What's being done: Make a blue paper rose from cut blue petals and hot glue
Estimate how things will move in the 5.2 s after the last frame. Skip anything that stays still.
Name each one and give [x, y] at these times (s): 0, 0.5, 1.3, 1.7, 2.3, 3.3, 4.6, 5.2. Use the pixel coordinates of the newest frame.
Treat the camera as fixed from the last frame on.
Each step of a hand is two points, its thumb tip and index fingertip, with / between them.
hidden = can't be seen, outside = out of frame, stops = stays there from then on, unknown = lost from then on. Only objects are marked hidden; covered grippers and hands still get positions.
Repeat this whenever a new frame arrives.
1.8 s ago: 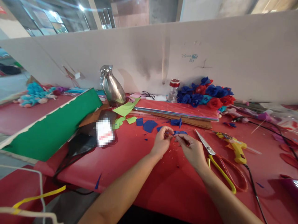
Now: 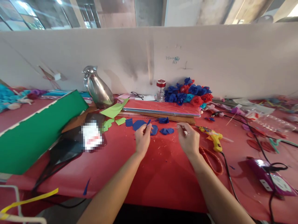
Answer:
thin stick with rolled blue paper tip: [148, 125] [136, 122] [140, 126] [138, 126] [136, 126] hidden hidden hidden
blue paper petal: [154, 129] [154, 129] [154, 125] [156, 127] [164, 122] [155, 128] [158, 129] [159, 127]
left hand: [150, 125]/[152, 128] [141, 123]/[143, 124] [144, 122]/[144, 124] [156, 129]/[156, 127] [148, 128]/[147, 128] [156, 128]/[152, 128] [159, 129]/[158, 132] [150, 126]/[146, 122]
right hand: [178, 127]/[175, 126] [161, 138]/[157, 137] [158, 126]/[156, 126] [158, 129]/[157, 128] [169, 123]/[170, 123] [160, 128]/[159, 128] [158, 129]/[158, 130] [164, 125]/[165, 128]

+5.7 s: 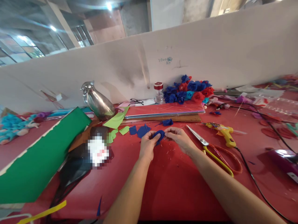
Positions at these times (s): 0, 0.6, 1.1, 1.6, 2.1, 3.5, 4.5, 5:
thin stick with rolled blue paper tip: hidden [148, 133] [148, 133] [149, 132] [150, 130] [166, 136] stops
blue paper petal: [159, 135] [160, 136] [162, 135] [164, 134] [163, 133] [174, 146] [174, 150] [173, 151]
yellow hot glue gun: [225, 132] [225, 132] [225, 132] [225, 132] [225, 132] [227, 130] [235, 149] [205, 165]
left hand: [162, 134]/[158, 134] [161, 136]/[159, 132] [162, 135]/[159, 131] [158, 132]/[156, 129] [161, 132]/[160, 133] [178, 148]/[173, 148] [176, 148]/[174, 146] [174, 148]/[172, 150]
right hand: [164, 134]/[164, 134] [164, 132]/[164, 135] [166, 130]/[166, 132] [168, 130]/[169, 132] [165, 131]/[166, 133] [225, 135]/[230, 133] [224, 151]/[224, 156] [197, 172]/[199, 179]

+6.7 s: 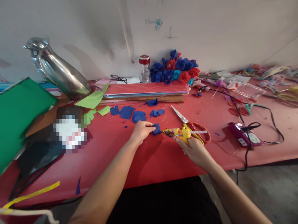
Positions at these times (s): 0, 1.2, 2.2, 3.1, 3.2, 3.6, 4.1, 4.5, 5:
thin stick with rolled blue paper tip: [149, 119] [137, 110] [127, 109] [140, 110] [145, 111] [150, 117] stops
blue paper petal: [156, 129] [150, 119] [140, 112] [155, 110] stops
yellow hot glue gun: [183, 134] [202, 104] [201, 111] stops
left hand: [156, 129]/[156, 128] [149, 118]/[147, 116] [136, 115]/[134, 111] [143, 112]/[146, 113] [147, 114]/[150, 115] [154, 117]/[151, 116] stops
right hand: [175, 138]/[177, 146] [195, 103]/[198, 113] [145, 110]/[145, 113] [156, 105]/[155, 109] [158, 105]/[157, 108] [159, 103]/[158, 107] [159, 103]/[156, 107] stops

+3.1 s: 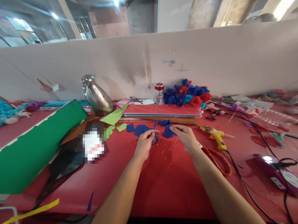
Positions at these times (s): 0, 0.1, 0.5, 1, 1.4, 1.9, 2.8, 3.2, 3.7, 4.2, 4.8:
thin stick with rolled blue paper tip: [154, 129] [159, 132] [164, 137] [165, 139] [165, 138] [165, 137] [164, 136] [164, 136] [165, 137] [164, 139] [164, 140]
left hand: [157, 132]/[160, 133] [161, 134]/[163, 136] [167, 138]/[164, 137] [167, 139]/[164, 137] [168, 138]/[164, 137] [168, 138]/[165, 136] [167, 137]/[164, 137] [167, 137]/[164, 138] [168, 137]/[165, 139] [164, 137]/[163, 138] [167, 137]/[165, 139]

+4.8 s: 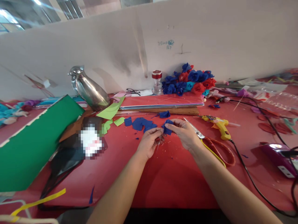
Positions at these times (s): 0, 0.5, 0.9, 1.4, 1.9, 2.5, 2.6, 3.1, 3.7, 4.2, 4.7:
right hand: [165, 125]/[166, 126] [164, 125]/[163, 127] [164, 126]/[164, 128] [164, 127]/[164, 130] [165, 129]/[164, 129] [166, 129]/[166, 129] [166, 129]/[165, 130] [165, 129]/[165, 130] [165, 128]/[166, 131] [165, 128]/[167, 133] [164, 130]/[164, 133]

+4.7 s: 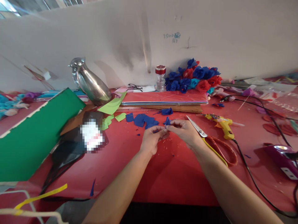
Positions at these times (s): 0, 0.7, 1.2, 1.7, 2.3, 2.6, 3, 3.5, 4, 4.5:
right hand: [167, 127]/[167, 130] [169, 124]/[165, 127] [168, 126]/[164, 128] [164, 127]/[161, 129] [168, 121]/[166, 120] [168, 120]/[169, 123] [168, 123]/[164, 125] stops

